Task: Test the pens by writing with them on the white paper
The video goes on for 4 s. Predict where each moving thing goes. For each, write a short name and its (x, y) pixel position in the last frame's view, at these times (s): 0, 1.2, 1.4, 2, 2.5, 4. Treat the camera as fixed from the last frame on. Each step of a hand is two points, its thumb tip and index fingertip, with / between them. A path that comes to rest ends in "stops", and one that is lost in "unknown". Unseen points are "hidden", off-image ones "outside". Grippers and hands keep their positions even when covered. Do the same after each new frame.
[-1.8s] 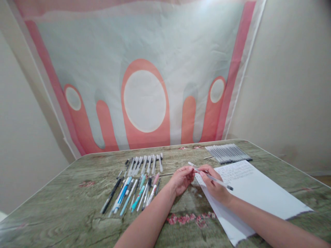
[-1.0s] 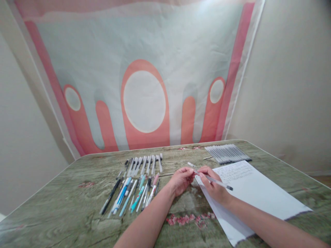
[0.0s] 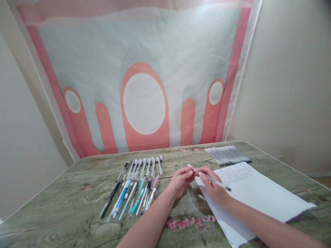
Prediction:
white gel pen with black end: (210, 178) (216, 169) (215, 167) (205, 168) (203, 169) (197, 171)
left hand: (192, 173)/(193, 170) (193, 171)/(197, 163) (193, 171)/(195, 171) (187, 167)/(187, 166) (187, 167)/(188, 165) (196, 172)/(191, 167)
right hand: (202, 174)/(198, 172) (211, 164)/(208, 164) (209, 166)/(207, 166) (207, 165)/(204, 166) (204, 167)/(201, 168) (204, 168)/(201, 178)

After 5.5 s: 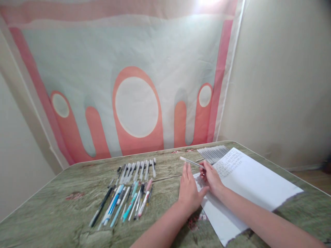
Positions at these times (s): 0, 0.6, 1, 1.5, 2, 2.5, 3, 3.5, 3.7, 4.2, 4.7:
white gel pen with black end: (194, 163) (200, 156) (201, 155) (203, 157) (203, 157) (203, 157) (203, 157) hidden hidden hidden hidden
white paper with handwriting: (244, 189) (244, 189) (244, 189) (244, 189) (244, 189) (233, 183) (228, 191) (204, 181) (207, 180) (221, 204) (229, 207)
left hand: (208, 189)/(191, 165) (221, 213)/(206, 183) stops
right hand: (205, 162)/(200, 165) (202, 160)/(202, 160) (205, 160)/(205, 160) (224, 168)/(224, 169) (224, 166)/(224, 167) (221, 170)/(221, 171) (214, 173)/(213, 174) unknown

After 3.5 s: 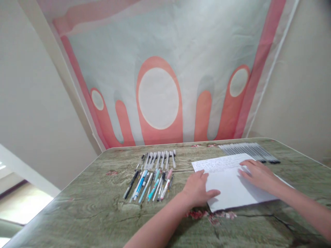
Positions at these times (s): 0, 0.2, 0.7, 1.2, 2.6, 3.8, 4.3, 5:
white paper with handwriting: (235, 181) (235, 179) (252, 207) (264, 213) (251, 201) stops
thin pen refill: hidden hidden hidden (219, 158) hidden hidden (190, 159) (182, 152)
translucent white pen barrel: (174, 160) (174, 160) (174, 160) (174, 160) (176, 163) (184, 166) (184, 165) hidden
left hand: (218, 192)/(209, 175) (226, 206)/(213, 181) (240, 228)/(226, 190) (257, 243)/(235, 197) (177, 159)/(178, 157) (183, 176)/(183, 168) (186, 167)/(187, 165) (169, 152)/(168, 151)

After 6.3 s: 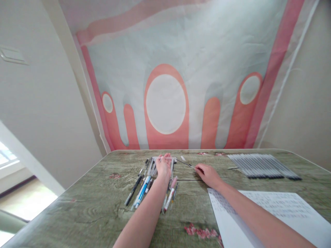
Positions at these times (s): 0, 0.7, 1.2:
thin pen refill: (188, 165) (197, 161) hidden
left hand: (164, 157)/(162, 156) (184, 163)/(185, 163) (183, 166)/(185, 165)
right hand: (197, 169)/(196, 172) (201, 162)/(196, 163) (196, 171)/(188, 162)

